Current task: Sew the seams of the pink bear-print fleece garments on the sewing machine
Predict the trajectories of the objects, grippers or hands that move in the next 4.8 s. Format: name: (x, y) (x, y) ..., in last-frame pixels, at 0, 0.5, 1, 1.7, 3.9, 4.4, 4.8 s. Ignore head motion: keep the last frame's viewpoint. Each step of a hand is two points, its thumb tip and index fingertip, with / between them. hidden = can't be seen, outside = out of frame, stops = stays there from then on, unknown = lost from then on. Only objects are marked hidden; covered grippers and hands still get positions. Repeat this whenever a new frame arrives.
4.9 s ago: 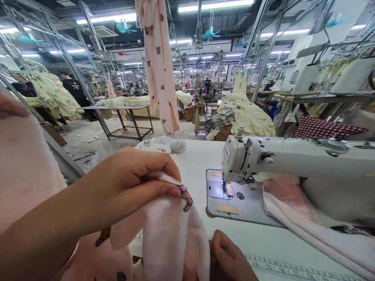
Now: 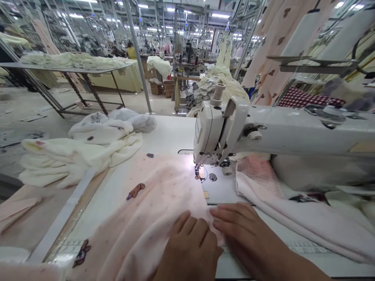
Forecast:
pink bear-print fleece garment: (152, 215) (139, 223) (155, 192) (154, 180) (128, 226) (140, 215) (141, 202)
left hand: (212, 239)/(214, 247) (205, 227)/(207, 241) (197, 222)/(199, 225) (203, 209)/(200, 194) unknown
right hand: (231, 235)/(214, 232) (221, 236)/(215, 243) unknown

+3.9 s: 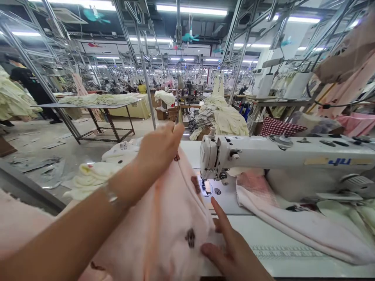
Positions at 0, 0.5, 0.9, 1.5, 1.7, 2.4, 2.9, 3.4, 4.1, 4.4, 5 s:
pink bear-print fleece garment: (161, 222) (164, 222) (163, 212) (164, 219) (164, 216) (161, 211) (157, 204) (164, 194) (168, 189) (158, 196) (157, 204)
right hand: (209, 251)/(216, 206) (203, 234)/(200, 222) (192, 249)/(195, 252) (212, 243)/(208, 256) (213, 247)/(207, 256) (213, 241)/(208, 248) (219, 224)/(211, 233) (217, 217)/(212, 223) (209, 198)/(204, 196) (175, 227)/(166, 214) (187, 232)/(176, 211)

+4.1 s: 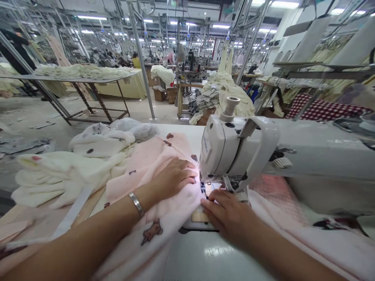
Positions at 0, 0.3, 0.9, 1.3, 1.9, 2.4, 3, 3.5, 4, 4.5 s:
pink bear-print fleece garment: (152, 191) (134, 205) (132, 218) (126, 228) (130, 225) (135, 223) (130, 208) (137, 198) (155, 239) (152, 246)
left hand: (194, 179)/(195, 177) (192, 205)/(193, 192) (131, 246)/(142, 213) (188, 241)/(194, 236) (197, 236)/(200, 236) (203, 250)/(206, 239) (202, 218)/(206, 204) (201, 201)/(204, 199) outside (205, 227)/(207, 213)
right hand: (210, 207)/(203, 202) (149, 280)/(135, 251) (173, 269)/(159, 229) (222, 244)/(216, 240) (219, 227)/(213, 224) (223, 210)/(221, 213) (218, 181)/(219, 183) unknown

